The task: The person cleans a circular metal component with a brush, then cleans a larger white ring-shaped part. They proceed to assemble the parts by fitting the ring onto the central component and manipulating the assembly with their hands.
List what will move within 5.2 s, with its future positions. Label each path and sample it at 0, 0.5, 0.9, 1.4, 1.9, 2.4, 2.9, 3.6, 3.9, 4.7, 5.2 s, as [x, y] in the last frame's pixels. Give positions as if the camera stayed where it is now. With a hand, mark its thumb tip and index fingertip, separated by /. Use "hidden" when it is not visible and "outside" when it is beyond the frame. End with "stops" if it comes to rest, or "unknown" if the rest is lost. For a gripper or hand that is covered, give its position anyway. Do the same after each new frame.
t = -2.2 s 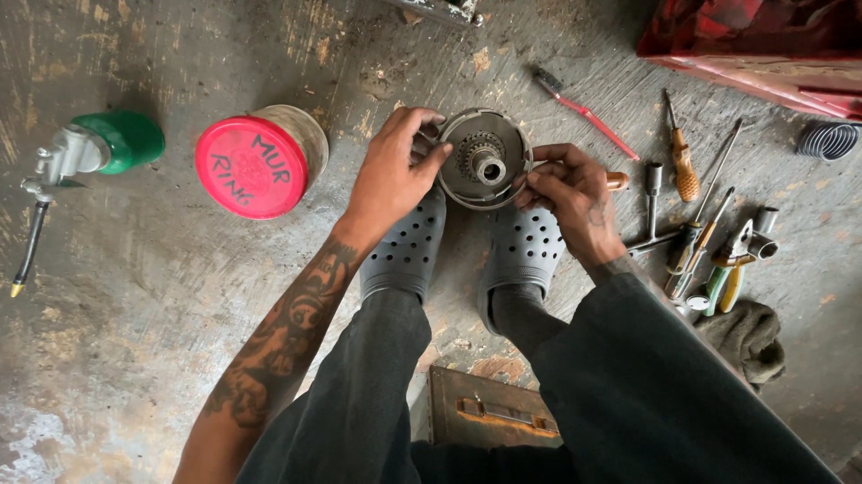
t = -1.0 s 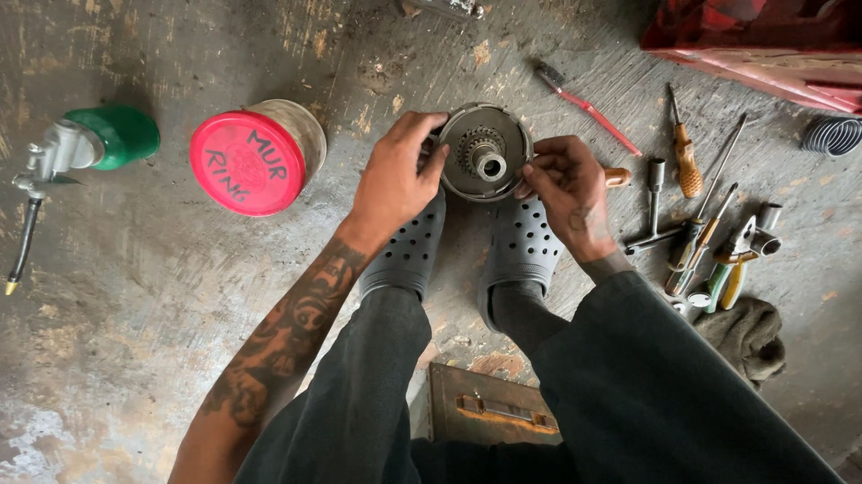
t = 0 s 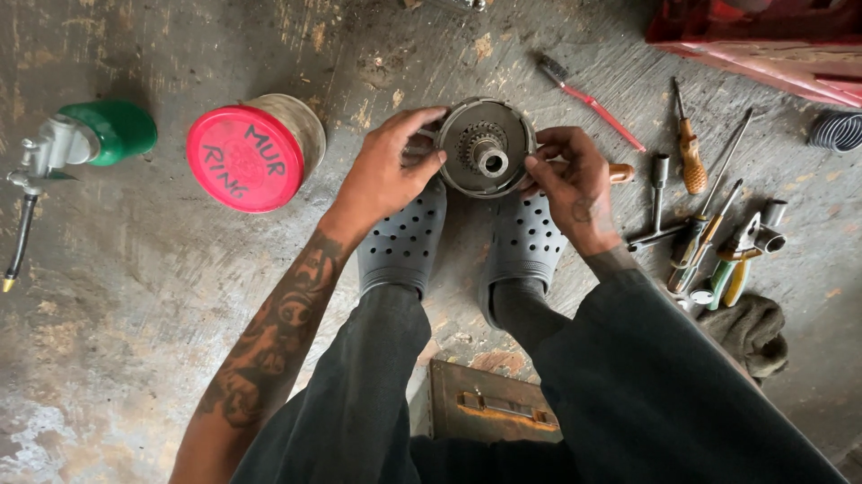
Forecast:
left hand: [442, 154]/[447, 110] [443, 157]/[448, 106] [440, 151]/[452, 102] [439, 141]/[461, 90] [449, 142]/[464, 93] [444, 139]/[456, 100] [443, 140]/[452, 97] [446, 141]/[446, 96] [448, 138]/[453, 96] [452, 173]/[453, 102] [459, 199]/[455, 91]
right hand: [533, 158]/[543, 135] [532, 157]/[538, 138] [525, 164]/[535, 144] [521, 163]/[527, 151] [524, 160]/[531, 151] [528, 160]/[535, 151] [527, 160]/[533, 145] [542, 158]/[547, 139] [531, 167]/[535, 150] stops

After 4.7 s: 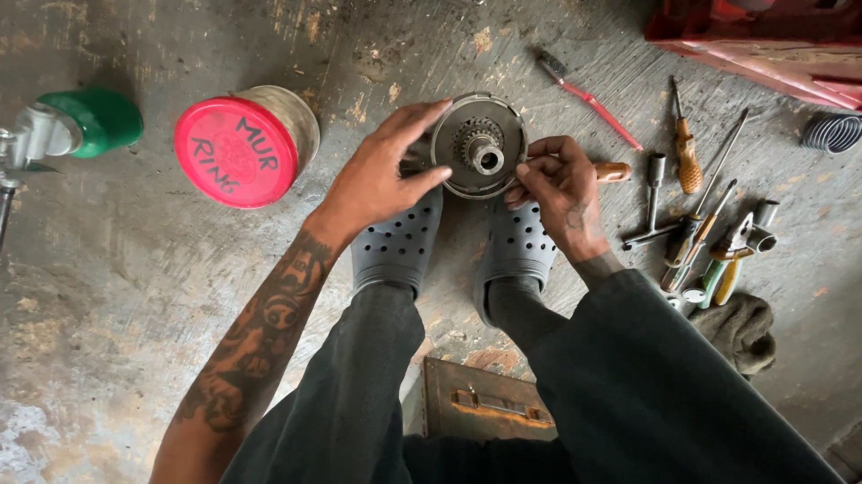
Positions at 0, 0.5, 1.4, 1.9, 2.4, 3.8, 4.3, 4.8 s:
round metal clutch assembly with geared shaft: [480, 145] [477, 144] [479, 146] [479, 148] [481, 148] [483, 146] [478, 144] [458, 138]
thin metal retaining ring: [480, 148] [478, 148] [480, 148] [481, 149] [483, 150] [484, 145] [481, 144] [459, 137]
left hand: [449, 173]/[450, 101] [455, 199]/[452, 90] [461, 212]/[456, 92] [461, 211]/[459, 89] [463, 206]/[489, 87] [479, 201]/[484, 90] [475, 203]/[480, 84] [462, 191]/[446, 80]
right hand: [526, 168]/[533, 151] [522, 166]/[537, 148] [492, 203]/[525, 100] [483, 207]/[508, 94] [489, 204]/[528, 95] [509, 196]/[523, 112] [525, 175]/[502, 132] [502, 157]/[484, 118]

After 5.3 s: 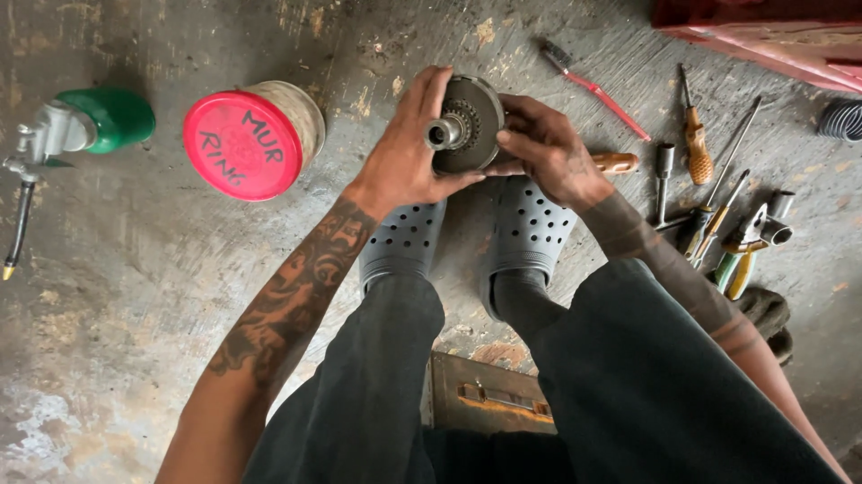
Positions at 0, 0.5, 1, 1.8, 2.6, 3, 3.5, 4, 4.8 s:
round metal clutch assembly with geared shaft: [461, 125] [462, 123] [462, 127] [467, 133] [481, 125] [458, 107] [459, 103] [462, 99] [461, 95]
thin metal retaining ring: [463, 124] [464, 122] [465, 126] [470, 132] [482, 124] [460, 106] [460, 101] [463, 98] [463, 93]
left hand: [480, 175]/[450, 67] [484, 170]/[446, 70] [482, 175]/[449, 74] [480, 176]/[456, 78] [483, 177]/[480, 67] [473, 160]/[452, 48] [481, 155]/[439, 47] [479, 152]/[439, 42] [482, 143]/[431, 40]
right hand: [504, 140]/[488, 100] [503, 133]/[494, 95] [499, 144]/[496, 98] [488, 103]/[485, 92] [516, 112]/[505, 83] [502, 145]/[495, 82] [488, 141]/[487, 92] [505, 110]/[496, 65] [497, 127]/[493, 88]

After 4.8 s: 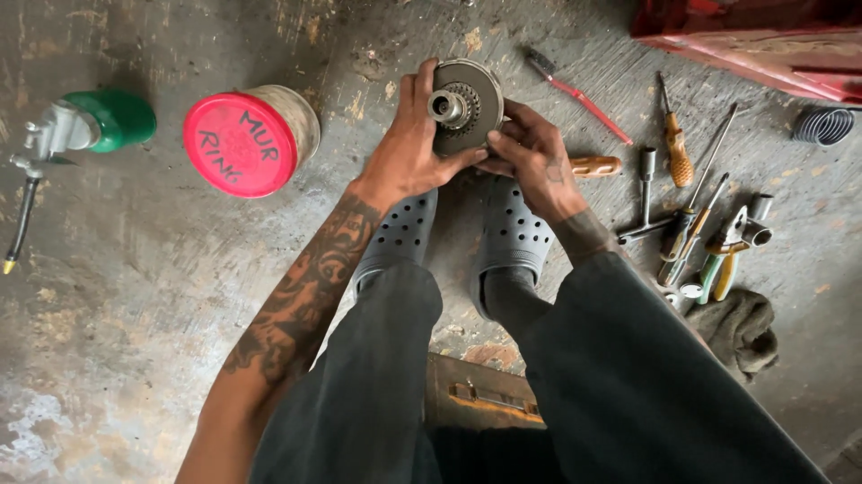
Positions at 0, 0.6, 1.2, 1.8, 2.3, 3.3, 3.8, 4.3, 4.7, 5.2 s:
round metal clutch assembly with geared shaft: [461, 108] [450, 117] [446, 120] [510, 114] outside hidden hidden outside outside outside
thin metal retaining ring: [462, 106] [452, 116] [447, 119] [512, 112] outside hidden hidden outside hidden hidden
left hand: [481, 153]/[432, 57] [472, 164]/[427, 65] [475, 164]/[419, 74] [456, 162]/[451, 53] unknown
right hand: [494, 138]/[491, 102] [483, 154]/[481, 114] [478, 150]/[484, 111] [559, 109]/[550, 64] unknown

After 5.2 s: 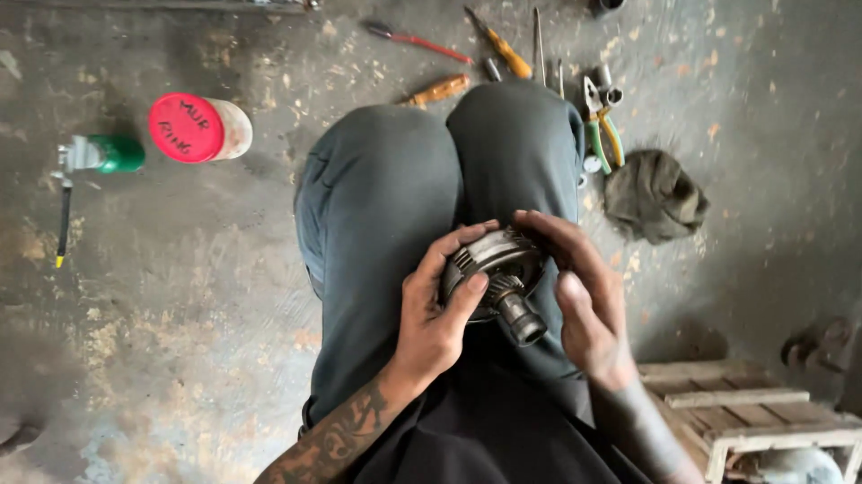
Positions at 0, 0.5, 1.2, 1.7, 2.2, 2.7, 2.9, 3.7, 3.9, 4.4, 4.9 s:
round metal clutch assembly with geared shaft: [496, 276] [506, 259] [509, 249] [490, 271] [499, 270] [521, 248] [513, 248] [519, 245] [519, 246] [528, 261] [521, 261]
thin metal retaining ring: hidden hidden hidden hidden [497, 271] [515, 256] [522, 250] [523, 249] [522, 250] [529, 259] [523, 261]
left hand: [491, 272]/[487, 231] [519, 277]/[506, 231] [517, 248]/[509, 208] [528, 250]/[511, 193] [485, 181]/[512, 182] [534, 282]/[511, 193] [489, 245]/[503, 195] [474, 234]/[509, 193] [471, 230]/[512, 195] [496, 218]/[531, 201] [489, 205]/[523, 210]
right hand: [571, 278]/[528, 216] [529, 267]/[514, 214] [534, 239]/[530, 202] [449, 339]/[529, 230] [484, 271]/[516, 214] [512, 267]/[561, 194] [494, 299]/[557, 199] [515, 252]/[550, 191] [509, 253]/[547, 192] [506, 290]/[514, 214] [505, 294]/[507, 220]

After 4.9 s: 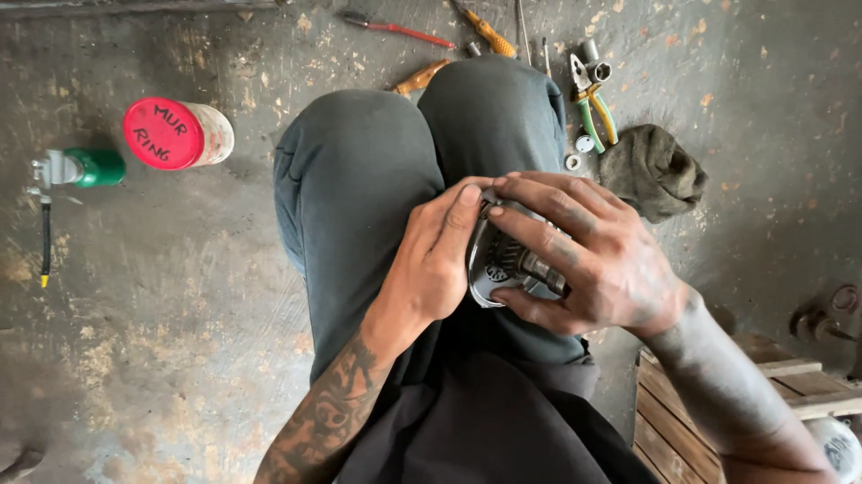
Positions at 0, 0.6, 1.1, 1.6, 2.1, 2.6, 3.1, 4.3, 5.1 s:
round metal clutch assembly with geared shaft: [510, 251] [514, 256] [511, 246] [512, 246] [513, 248] [515, 244] [507, 242] [516, 236] [426, 163]
thin metal retaining ring: [512, 251] [515, 253] [529, 262] [537, 253] [544, 256] [526, 256] [513, 245] [520, 240] [430, 163]
left hand: [471, 194]/[510, 194] [480, 205]/[505, 195] [476, 198]/[512, 194] [484, 191]/[520, 197] [478, 195]/[516, 194] [482, 194]/[519, 195] [472, 224]/[519, 175] [502, 272]/[473, 198] [402, 125]/[396, 66]
right hand: [496, 286]/[492, 208] [527, 287]/[487, 216] [530, 333]/[591, 176] [511, 307]/[589, 198] [500, 306]/[581, 189] [504, 300]/[562, 183] [495, 297]/[548, 188] [503, 294]/[601, 172] [498, 120]/[472, 96]

